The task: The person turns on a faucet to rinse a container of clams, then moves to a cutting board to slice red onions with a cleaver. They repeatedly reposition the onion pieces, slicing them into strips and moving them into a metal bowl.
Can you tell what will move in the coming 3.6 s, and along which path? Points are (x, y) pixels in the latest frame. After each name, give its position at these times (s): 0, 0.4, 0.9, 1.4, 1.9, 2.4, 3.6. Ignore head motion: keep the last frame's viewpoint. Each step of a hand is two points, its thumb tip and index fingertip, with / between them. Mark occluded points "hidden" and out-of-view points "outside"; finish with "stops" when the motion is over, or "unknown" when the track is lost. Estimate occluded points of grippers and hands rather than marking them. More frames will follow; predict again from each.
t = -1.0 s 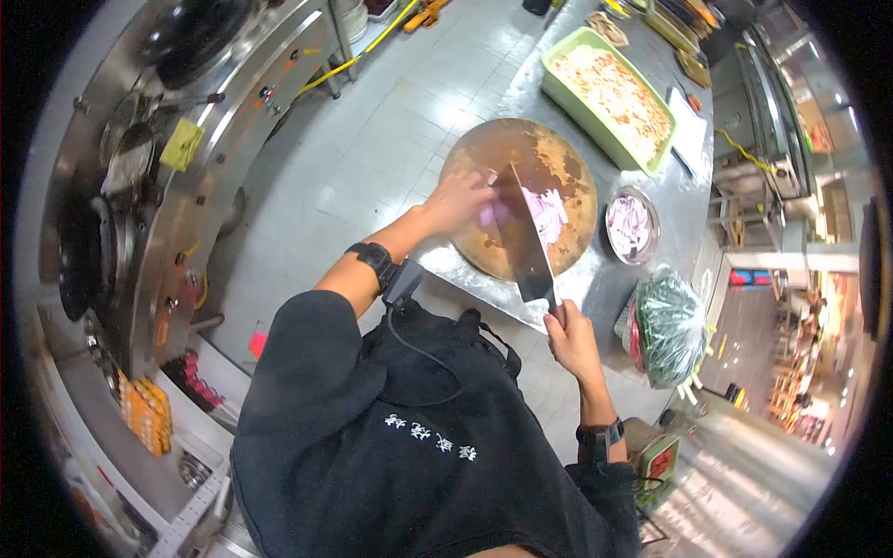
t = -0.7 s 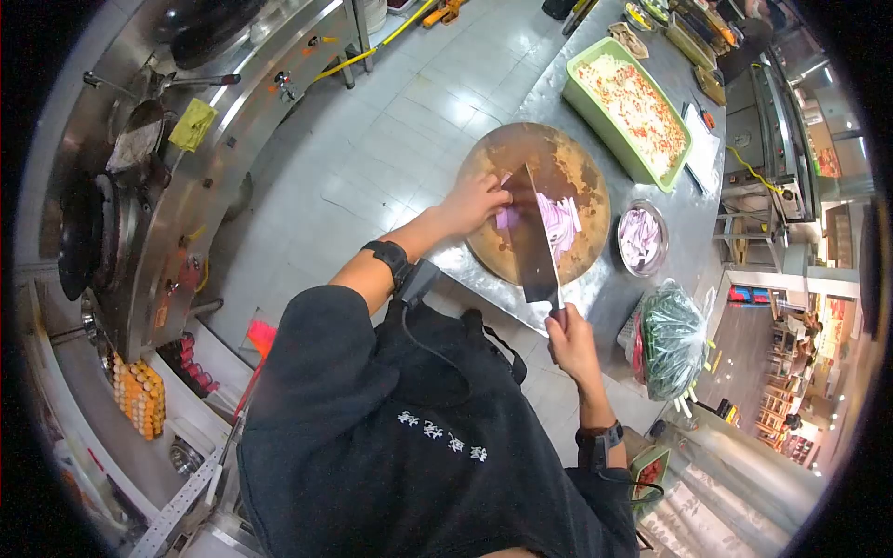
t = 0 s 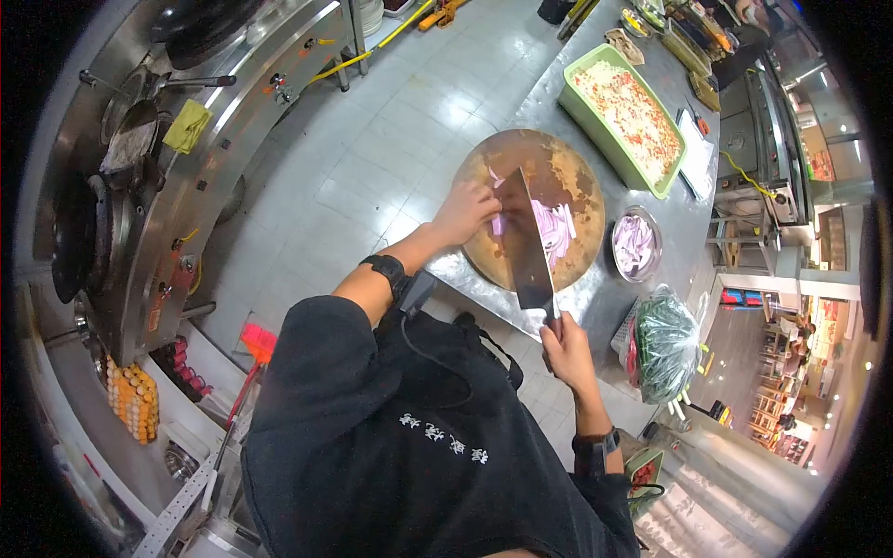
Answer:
steel cleaver with dark handle: (529, 251) (529, 254) (519, 248) (518, 250) (567, 277) (588, 290) (600, 300)
pile of sliced red onion: (551, 230) (551, 230) (551, 230) (551, 230) (554, 230) (546, 218) (533, 221)
left hand: (494, 216)/(497, 210) (493, 214)/(495, 209) (491, 212)/(494, 207) (491, 211)/(494, 205) (501, 155)/(499, 147) (533, 277)/(579, 248) (524, 252)/(537, 199)
right hand: (541, 327)/(548, 326) (544, 334)/(551, 336) (531, 325)/(536, 325) (528, 323)/(531, 324) (582, 345)/(587, 332) (583, 335)/(587, 329) (588, 353)/(595, 343)

